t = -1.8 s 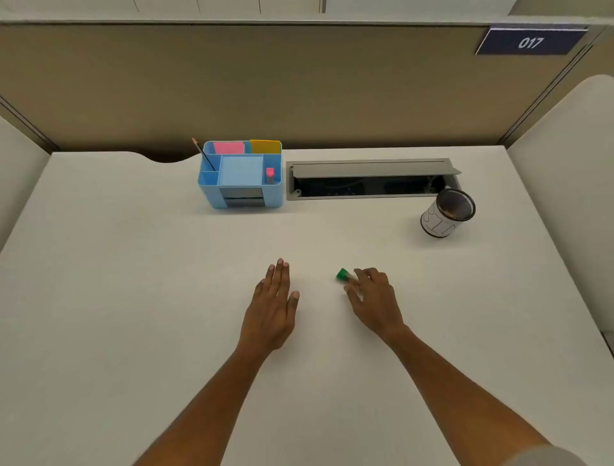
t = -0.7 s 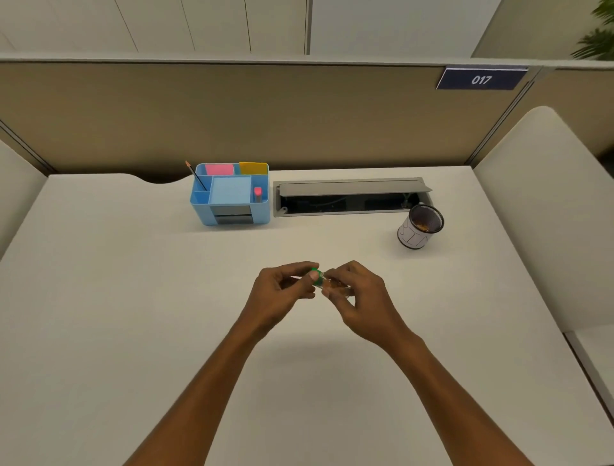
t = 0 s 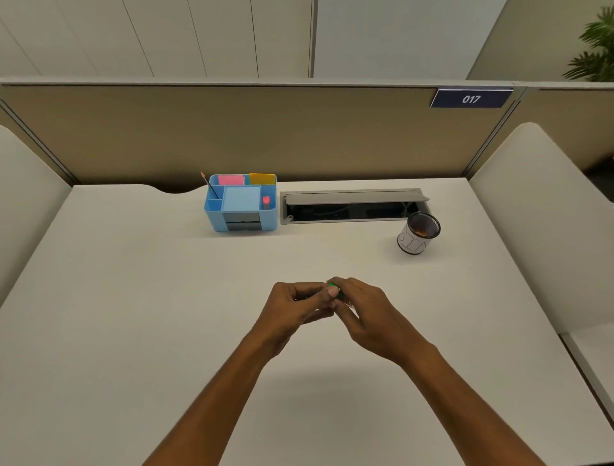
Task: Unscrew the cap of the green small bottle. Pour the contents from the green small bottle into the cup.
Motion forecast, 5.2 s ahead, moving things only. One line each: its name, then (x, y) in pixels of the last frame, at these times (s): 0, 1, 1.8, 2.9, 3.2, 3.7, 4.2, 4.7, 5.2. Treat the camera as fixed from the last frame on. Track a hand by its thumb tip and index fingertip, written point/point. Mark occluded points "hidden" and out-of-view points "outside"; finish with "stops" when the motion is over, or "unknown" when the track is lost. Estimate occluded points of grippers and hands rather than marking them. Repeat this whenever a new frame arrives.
small clear bottle: (341, 296) (360, 307) (373, 265) (385, 252) (391, 242) (445, 226) (438, 226) (437, 224) (443, 228)
green bottle cap: (332, 286) (355, 303) (357, 253) (343, 259) stops
left hand: (335, 286)/(340, 288) (351, 289)/(352, 298) (351, 262)/(354, 251) (341, 268)/(340, 257) (343, 267)/(338, 249) (371, 267)/(365, 245) (385, 285)/(376, 259) stops
right hand: (333, 298)/(327, 296) (346, 307)/(357, 283) (376, 272)/(373, 258) (384, 257)/(384, 247) (390, 248)/(392, 236) (440, 225)/(442, 220) (433, 231)/(442, 207) (437, 223)/(436, 216) (441, 231)/(440, 221)

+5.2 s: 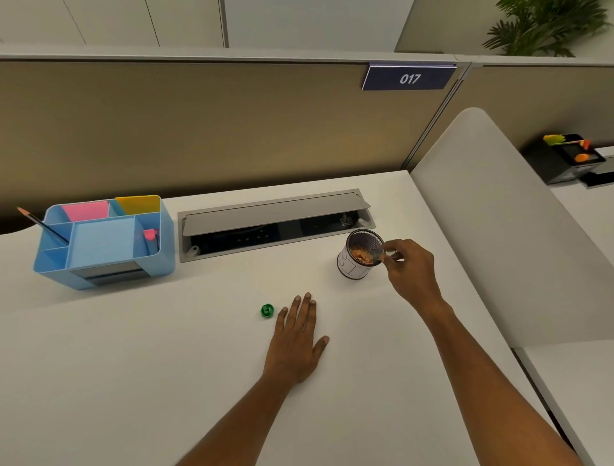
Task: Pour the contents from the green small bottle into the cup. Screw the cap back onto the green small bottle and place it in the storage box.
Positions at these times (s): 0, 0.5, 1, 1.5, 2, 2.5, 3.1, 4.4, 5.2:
small clear bottle: (389, 255) (366, 251) (316, 282) (285, 299) (257, 314) (258, 323) (256, 327) (250, 327) (201, 310)
green bottle cap: (267, 310) (267, 310) (265, 311) (248, 306) (230, 321) (233, 330) (233, 333) (227, 334) (167, 315)
left hand: (325, 333)/(312, 298) (284, 314)/(268, 286) (272, 316)/(265, 302) (257, 313)/(246, 298) (238, 328)/(238, 304) (241, 337)/(238, 314) (235, 330)/(238, 315) (224, 330)/(232, 313) (175, 318)/(169, 303)
right hand: (387, 258)/(384, 245) (375, 260)/(374, 252) (328, 289)/(325, 281) (297, 303)/(293, 293) (271, 315)/(267, 303) (270, 323)/(264, 311) (270, 325)/(263, 316) (261, 324)/(254, 315) (195, 318)/(191, 299)

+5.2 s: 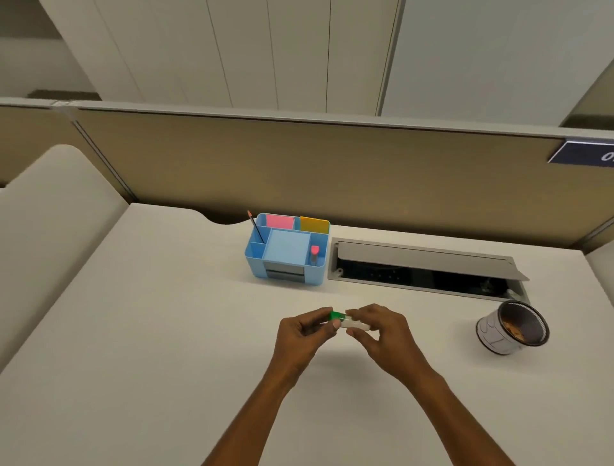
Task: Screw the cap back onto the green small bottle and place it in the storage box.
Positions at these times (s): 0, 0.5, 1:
small clear bottle: (354, 323) (299, 248) (290, 247)
green bottle cap: (337, 317) (286, 246) (278, 245)
left hand: (336, 322)/(331, 308) (293, 313)/(278, 292) (297, 325)/(286, 302)
right hand: (348, 328)/(346, 311) (300, 254)/(300, 239) (289, 252)/(290, 243)

